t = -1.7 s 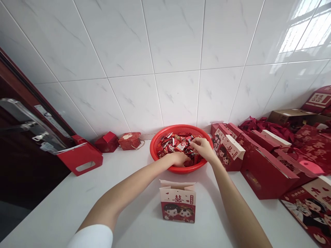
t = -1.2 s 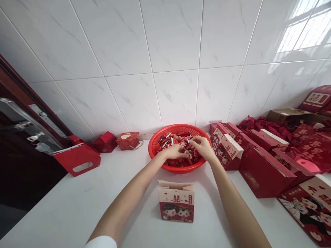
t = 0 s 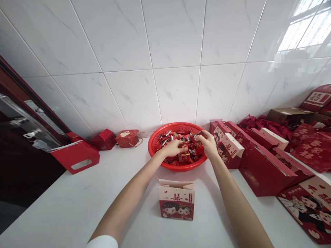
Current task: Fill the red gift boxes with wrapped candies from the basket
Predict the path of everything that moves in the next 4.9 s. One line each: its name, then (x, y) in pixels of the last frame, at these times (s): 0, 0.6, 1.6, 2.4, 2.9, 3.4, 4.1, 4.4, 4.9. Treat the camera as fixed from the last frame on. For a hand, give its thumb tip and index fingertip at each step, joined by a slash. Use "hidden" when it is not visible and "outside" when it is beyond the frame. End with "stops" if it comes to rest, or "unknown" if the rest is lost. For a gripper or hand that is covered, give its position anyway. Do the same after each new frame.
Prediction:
handful of red and white wrapped candies: (196, 138) (191, 139) (193, 136) (195, 134) (195, 134) (200, 132) stops
left hand: (191, 150)/(186, 150) (188, 140)/(190, 139) (181, 164)/(184, 162) (184, 139)/(187, 137) (176, 149)/(183, 150) (184, 166)/(189, 164) (165, 145)/(169, 137) (167, 149)/(170, 145) (169, 158)/(172, 162)
right hand: (195, 136)/(198, 136) (188, 139)/(190, 140) (190, 136)/(197, 141) (191, 135)/(190, 137) (191, 136)/(196, 141) (196, 132)/(197, 136) (199, 131)/(201, 135) stops

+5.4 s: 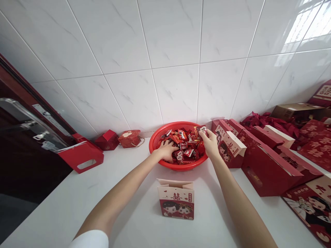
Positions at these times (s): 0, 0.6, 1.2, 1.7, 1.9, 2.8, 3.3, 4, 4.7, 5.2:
red and cream gift box with cartoon couple: (176, 201) (176, 201) (176, 201) (176, 201) (176, 201) (176, 201) (176, 201) (178, 198) (182, 183) (182, 184)
handful of red and white wrapped candies: (202, 130) (202, 130) (203, 130) (203, 130) (206, 129) (188, 140) (187, 142) (197, 143) (186, 148) (185, 153)
orange-red candy packet: hidden hidden hidden hidden (188, 149) (176, 147) (173, 145) (181, 147) (170, 150) (172, 161)
left hand: (171, 165)/(179, 153) (183, 142)/(186, 144) (186, 150)/(190, 149) (188, 156)/(188, 155) (186, 155)/(187, 155) (168, 150)/(176, 142) (169, 150)/(178, 142) (173, 179)/(178, 183) (182, 178)/(184, 164) (181, 178)/(184, 162)
right hand: (198, 131)/(200, 135) (199, 130)/(202, 135) (201, 130)/(204, 135) (200, 128)/(203, 134) (203, 126)/(206, 133) (182, 139)/(185, 147) (179, 145)/(183, 148) (188, 145)/(192, 145) (178, 151)/(183, 151) (181, 156)/(189, 157)

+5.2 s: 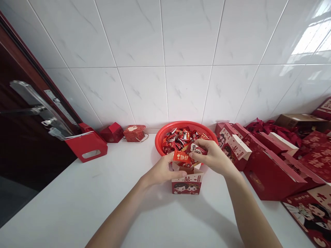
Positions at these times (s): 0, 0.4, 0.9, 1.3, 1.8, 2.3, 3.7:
red and cream gift box with cartoon couple: (187, 180) (187, 181) (187, 181) (187, 181) (187, 181) (187, 180) (188, 170)
handful of red and white wrapped candies: (195, 151) (198, 157) (192, 155) (194, 152) (193, 156) (185, 160) hidden
orange-red candy packet: (182, 157) (191, 171) (186, 168) hidden hidden hidden hidden
left hand: (190, 174)/(192, 160) (189, 176)/(192, 158) (189, 176)/(192, 162) (190, 176)/(193, 164) (189, 177)/(191, 158) (189, 176)/(191, 161) (182, 150)/(178, 139)
right hand: (191, 153)/(198, 155) (198, 161)/(205, 159) (194, 158)/(197, 159) (191, 154)/(201, 158) (191, 157)/(198, 165) (188, 158)/(184, 159) (197, 152)/(195, 149)

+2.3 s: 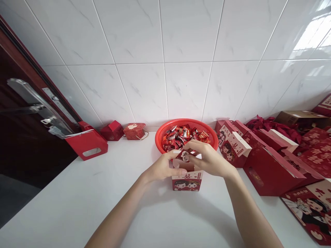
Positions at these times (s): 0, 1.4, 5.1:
red and cream gift box with cartoon couple: (187, 177) (187, 166) (312, 160)
plain red gift box with oval window: (87, 145) (87, 145) (107, 146)
left hand: (189, 173)/(191, 158) (182, 147)/(177, 136) (104, 131)/(97, 138)
right hand: (188, 155)/(184, 156) (197, 148)/(195, 146) (196, 194)/(203, 199)

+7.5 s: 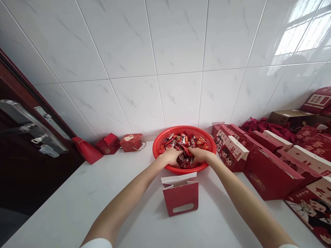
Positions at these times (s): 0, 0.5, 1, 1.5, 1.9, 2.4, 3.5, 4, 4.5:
handful of red wrapped candies: (188, 152) (189, 149) (188, 143) (188, 145) (194, 144) stops
left hand: (179, 169)/(184, 155) (184, 163)/(188, 156) (181, 149)/(187, 143) (186, 151)/(186, 136) (178, 167)/(187, 165) (183, 166)/(189, 163) (189, 157)/(186, 160) (189, 159)/(185, 164) (187, 147)/(182, 146)
right hand: (191, 167)/(185, 153) (190, 158)/(184, 147) (188, 146)/(188, 142) (186, 146)/(189, 146) (193, 142)/(199, 142) (188, 141)/(197, 143) (192, 144)/(194, 140) stops

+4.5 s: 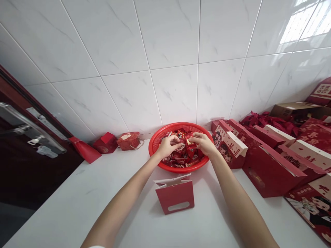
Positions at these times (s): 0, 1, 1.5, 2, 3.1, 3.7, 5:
left hand: (183, 145)/(179, 143) (171, 151)/(177, 153) (171, 160)/(175, 154) (171, 162)/(174, 157) (176, 150)/(175, 148) (176, 151)/(178, 150) (178, 166)/(189, 162)

